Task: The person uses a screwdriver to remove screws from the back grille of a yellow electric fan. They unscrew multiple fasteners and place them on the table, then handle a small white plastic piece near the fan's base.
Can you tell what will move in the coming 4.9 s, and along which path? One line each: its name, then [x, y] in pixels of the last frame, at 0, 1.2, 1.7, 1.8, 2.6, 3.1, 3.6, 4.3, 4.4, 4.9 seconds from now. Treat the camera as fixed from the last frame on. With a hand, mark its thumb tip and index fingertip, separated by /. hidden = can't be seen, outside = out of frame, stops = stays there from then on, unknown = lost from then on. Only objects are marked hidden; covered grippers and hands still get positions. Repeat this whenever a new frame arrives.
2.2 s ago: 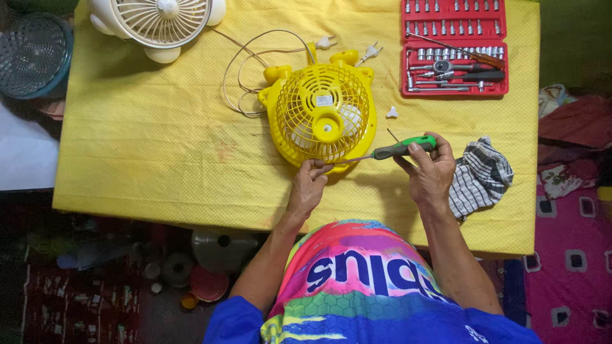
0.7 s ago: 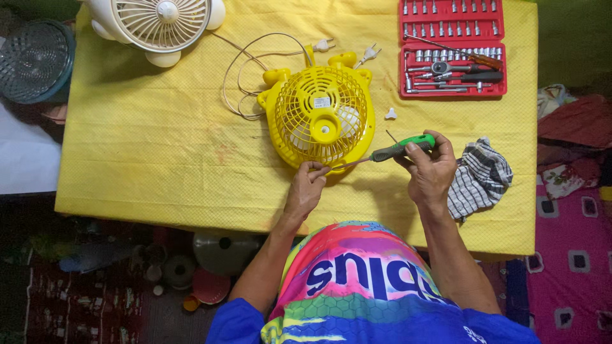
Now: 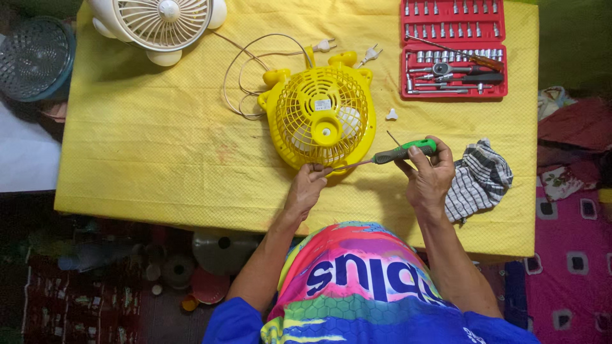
green and grey handled screwdriver: [390, 156] [388, 156] [390, 155] [390, 155] [397, 155] [398, 154] [389, 155] [412, 147] [423, 140] [427, 113]
left hand: [324, 180]/[322, 167] [322, 179]/[321, 168] [323, 178]/[322, 168] [323, 179]/[322, 169] [321, 178]/[318, 166] [328, 183]/[327, 170] [326, 182]/[325, 170] [323, 175]/[319, 167] [331, 170]/[328, 163] [363, 135]/[364, 125]
right hand: [414, 150]/[427, 138] [412, 150]/[424, 139] [415, 147]/[427, 136] [415, 147]/[426, 135] [425, 149]/[436, 139] [426, 148]/[440, 134] [414, 149]/[425, 138] [444, 144]/[457, 136] [457, 139]/[475, 128] [432, 114]/[463, 90]

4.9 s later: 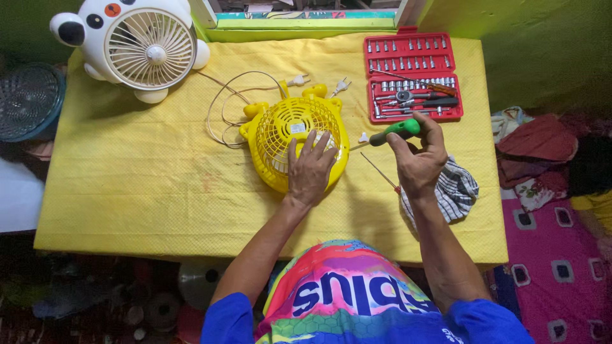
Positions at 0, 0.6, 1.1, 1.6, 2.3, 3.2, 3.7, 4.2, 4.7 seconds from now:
green and grey handled screwdriver: [386, 136] [361, 120] [362, 115] [358, 113] [352, 116] [371, 106] [362, 99] [360, 105] [356, 112]
left hand: [335, 159]/[335, 150] [347, 139]/[352, 122] [350, 138]/[349, 122] [352, 135]/[349, 121] [352, 137]/[346, 120] [332, 126]/[341, 105] [340, 131]/[345, 117] [343, 134]/[345, 120] [347, 136]/[347, 122]
right hand: [391, 136]/[413, 114] [361, 126]/[369, 97] [353, 121]/[363, 94] [354, 122]/[359, 95] [352, 128]/[353, 99] [369, 109]/[380, 83] [354, 109]/[364, 81] [350, 114]/[362, 84] [351, 121]/[355, 91]

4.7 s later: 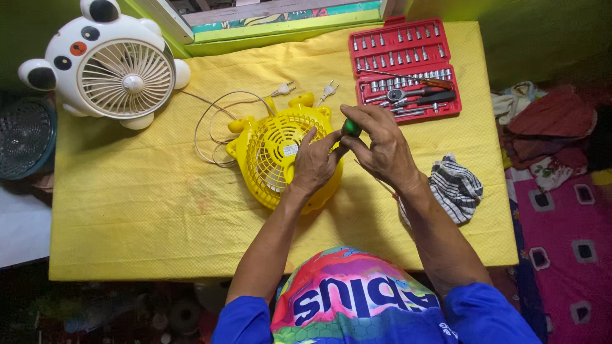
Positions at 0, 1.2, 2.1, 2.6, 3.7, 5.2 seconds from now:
right hand: [344, 139]/[344, 109] [345, 132]/[345, 103] [349, 133]/[349, 104] [345, 134]/[341, 104] [348, 136]/[343, 106] [351, 134]/[362, 107]

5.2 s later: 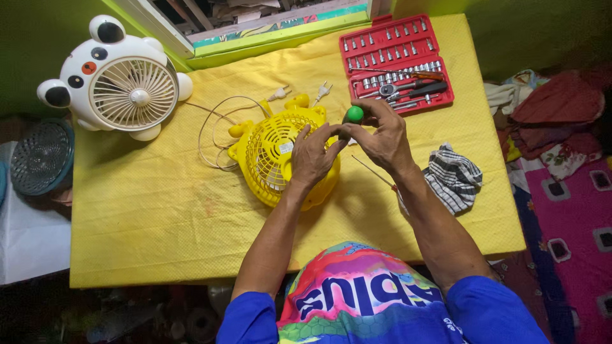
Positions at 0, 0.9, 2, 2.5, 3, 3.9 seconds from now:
right hand: [345, 127]/[354, 101] [348, 127]/[351, 99] [352, 124]/[354, 97] [353, 124]/[355, 97] [357, 123]/[361, 96] [353, 129]/[357, 100]

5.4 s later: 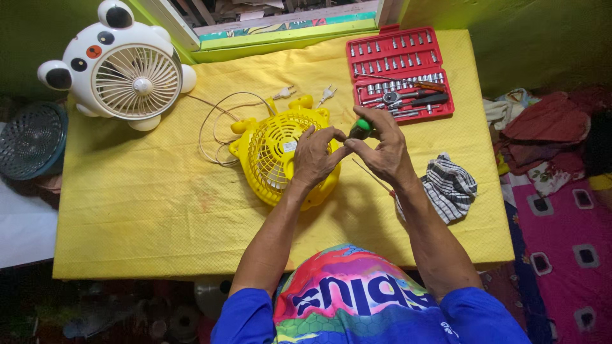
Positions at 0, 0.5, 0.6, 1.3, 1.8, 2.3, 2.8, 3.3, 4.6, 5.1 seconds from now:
green and grey handled screwdriver: [358, 132] [367, 130] [369, 130] [377, 135] [362, 139] [342, 150] [335, 151] [329, 151] stops
yellow electric fan: [287, 156] [289, 157] [291, 159] [284, 156] [274, 149] stops
left hand: [351, 149]/[343, 137] [332, 158]/[309, 125] [335, 159]/[313, 125] [294, 179]/[317, 156] [309, 166]/[294, 128] [304, 176]/[302, 142] [330, 168]/[330, 147] [331, 164]/[328, 148] stops
right hand: [351, 143]/[358, 110] [368, 131]/[382, 103] [368, 131]/[383, 104] [377, 135]/[394, 107] [362, 140]/[375, 113] [340, 153]/[347, 124] [331, 156]/[336, 127] [323, 158]/[326, 128] [328, 157]/[326, 130] [330, 156]/[328, 129]

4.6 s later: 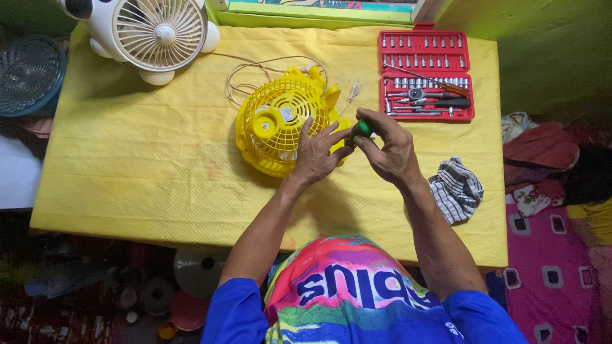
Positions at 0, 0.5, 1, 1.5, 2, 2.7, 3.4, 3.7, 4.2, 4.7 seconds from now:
left hand: [355, 150]/[354, 129] [354, 150]/[353, 133] [355, 150]/[350, 135] [356, 152]/[348, 134] [357, 152]/[352, 130] [357, 148]/[350, 132] [357, 151]/[352, 130] [356, 148]/[349, 130] [353, 136]/[360, 117] [356, 139]/[357, 124]
right hand: [356, 139]/[360, 111] [358, 139]/[361, 111] [359, 139]/[365, 112] [357, 139]/[363, 113] [360, 138]/[368, 109] [355, 140]/[363, 112] [363, 131]/[375, 107] [361, 135]/[376, 109] [366, 132]/[374, 104] [361, 134]/[369, 106]

